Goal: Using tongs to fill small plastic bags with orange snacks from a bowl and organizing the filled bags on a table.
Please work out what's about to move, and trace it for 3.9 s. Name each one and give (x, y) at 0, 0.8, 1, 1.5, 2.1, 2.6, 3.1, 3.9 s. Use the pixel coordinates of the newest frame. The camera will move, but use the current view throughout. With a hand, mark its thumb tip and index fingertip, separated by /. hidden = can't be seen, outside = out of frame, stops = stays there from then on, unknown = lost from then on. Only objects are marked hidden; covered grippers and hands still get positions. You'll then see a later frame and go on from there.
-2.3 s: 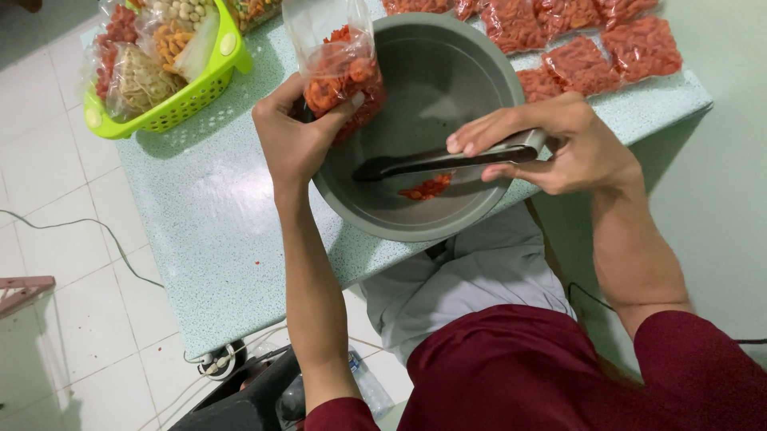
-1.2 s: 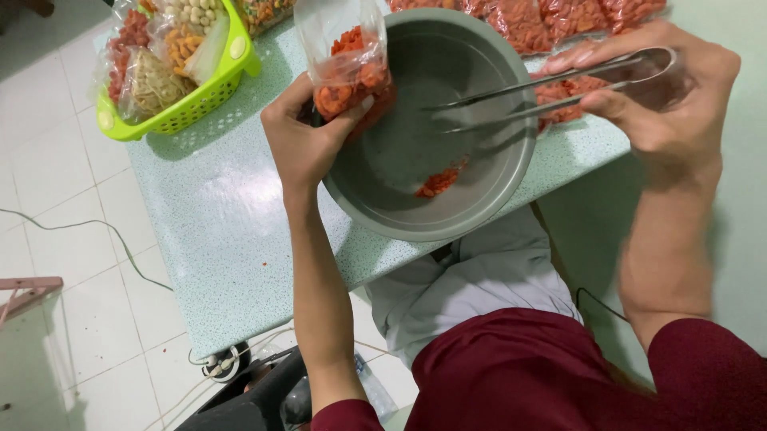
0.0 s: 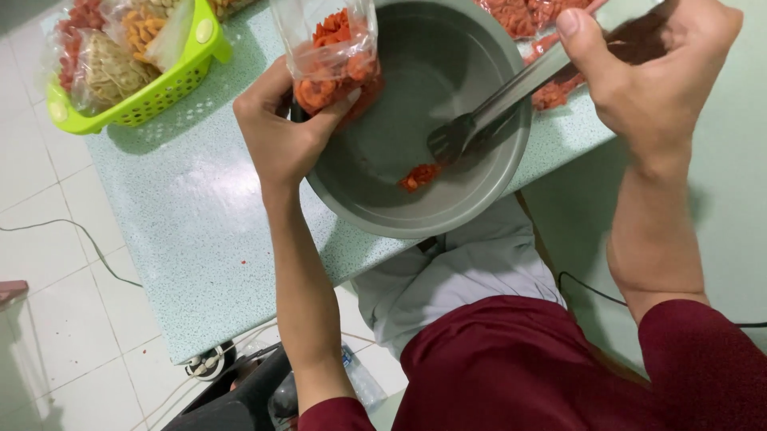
left hand: (351, 86)/(336, 61) (355, 83)/(335, 58) (353, 83)/(333, 55) (353, 95)/(337, 70) (363, 104)/(349, 73) (344, 90)/(329, 64) (341, 85)/(327, 66) (353, 86)/(328, 53)
right hand: (566, 4)/(597, 33) (481, 99)/(501, 99) (461, 77)/(483, 79) (555, 0)/(567, 21) (644, 14)/outside (607, 58)/outside (507, 177)/(493, 153) (583, 26)/(619, 45)

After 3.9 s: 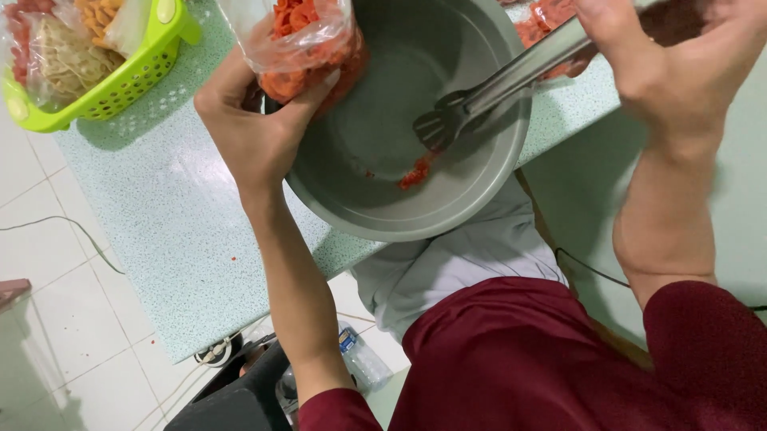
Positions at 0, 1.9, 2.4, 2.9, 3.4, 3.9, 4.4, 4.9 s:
left hand: (329, 69)/(298, 31) (361, 101)/(346, 69) (358, 95)/(344, 62) (334, 74)/(317, 50) (329, 66)/(311, 58) (331, 63)/(312, 62) (328, 63)/(307, 52) (321, 49)/(299, 59)

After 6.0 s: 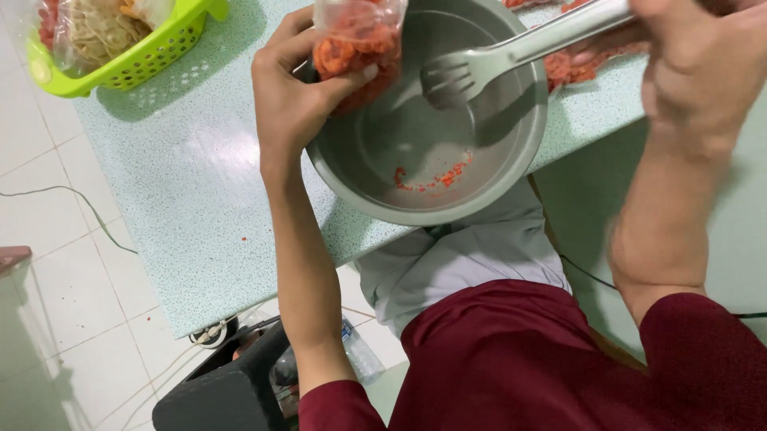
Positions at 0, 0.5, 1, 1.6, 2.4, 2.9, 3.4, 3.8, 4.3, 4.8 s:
gray plastic bowl: (425, 108) (427, 111) (427, 107) (438, 115) (433, 110) (432, 113) (436, 108) (441, 112) (441, 113) (435, 103)
left hand: (371, 66)/(357, 33) (382, 85)/(372, 51) (370, 66)/(360, 40) (376, 58)/(356, 54) (370, 52)/(353, 41) (372, 56)/(355, 38) (369, 53)/(352, 48) (376, 52)/(359, 40) (379, 55)/(363, 39) (370, 52)/(354, 17)
right hand: outside (757, 12)/outside (660, 11)/(668, 27) (501, 132)/(504, 101) (518, 100)/(528, 84) (533, 123)/(539, 91) (486, 183)/(482, 162) (506, 178)/(494, 160) (498, 158)/(488, 134) (482, 182)/(472, 172)

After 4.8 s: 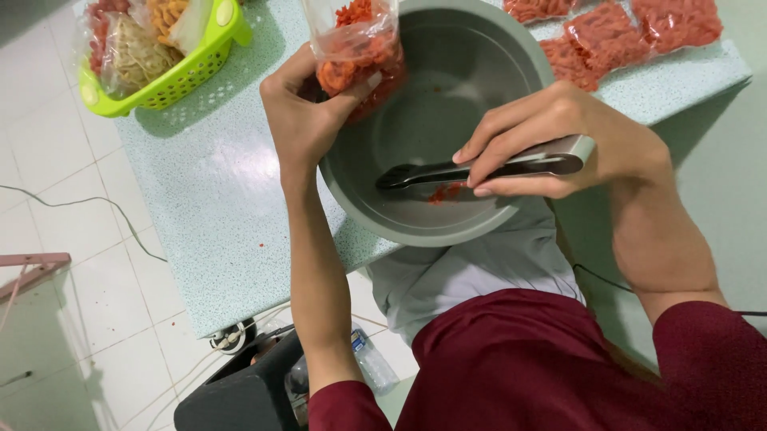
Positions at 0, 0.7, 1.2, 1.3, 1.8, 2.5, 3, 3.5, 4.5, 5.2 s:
left hand: (375, 77)/(360, 46) (376, 75)/(359, 60) (374, 76)/(361, 54) (375, 76)/(361, 54) (383, 81)/(372, 56) (383, 80)/(371, 54) (383, 81)/(371, 57) (383, 84)/(371, 59) (380, 82)/(366, 65) (382, 82)/(368, 67)
right hand: (478, 195)/(468, 186) (486, 180)/(498, 177) (463, 181)/(449, 180) (461, 179)/(448, 178) (509, 143)/(496, 155) (519, 130)/(520, 148) (521, 109)/(518, 127) (465, 149)/(519, 162) (488, 126)/(513, 114) (426, 164)/(467, 153)

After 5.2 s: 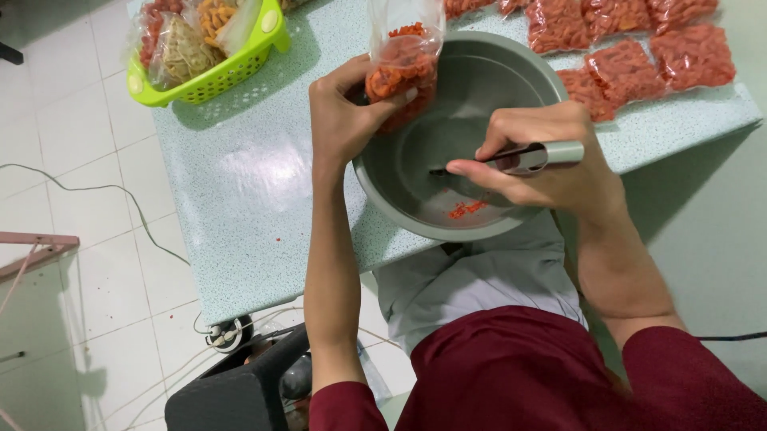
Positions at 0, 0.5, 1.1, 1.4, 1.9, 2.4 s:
gray plastic bowl: (461, 136) (461, 133) (463, 130) (455, 127) stops
left hand: (415, 92)/(403, 78) (415, 91)/(404, 63) (406, 87)/(390, 59) (396, 83)/(375, 65) stops
right hand: (452, 170)/(492, 163) (452, 155)/(490, 155) (489, 215)/(475, 169) (506, 217)/(492, 173) (513, 183)/(512, 152) (522, 152)/(535, 117)

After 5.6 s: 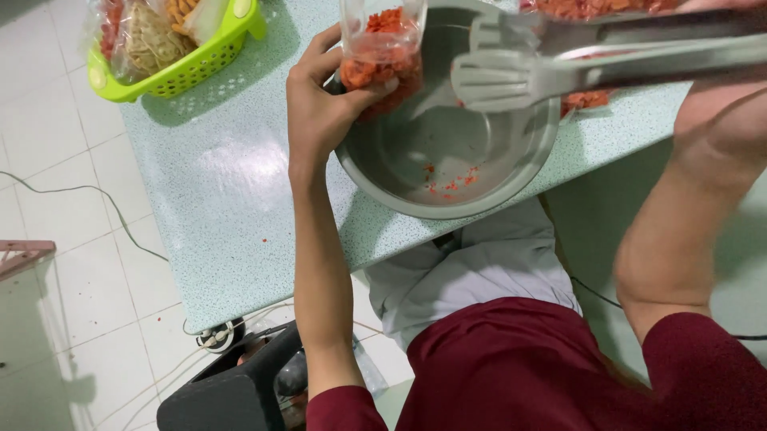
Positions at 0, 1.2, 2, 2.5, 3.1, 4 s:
left hand: (396, 83)/(383, 53) (394, 73)/(382, 53) (396, 72)/(383, 52) (394, 71)/(383, 45) (394, 72)/(383, 52) (393, 75)/(366, 29)

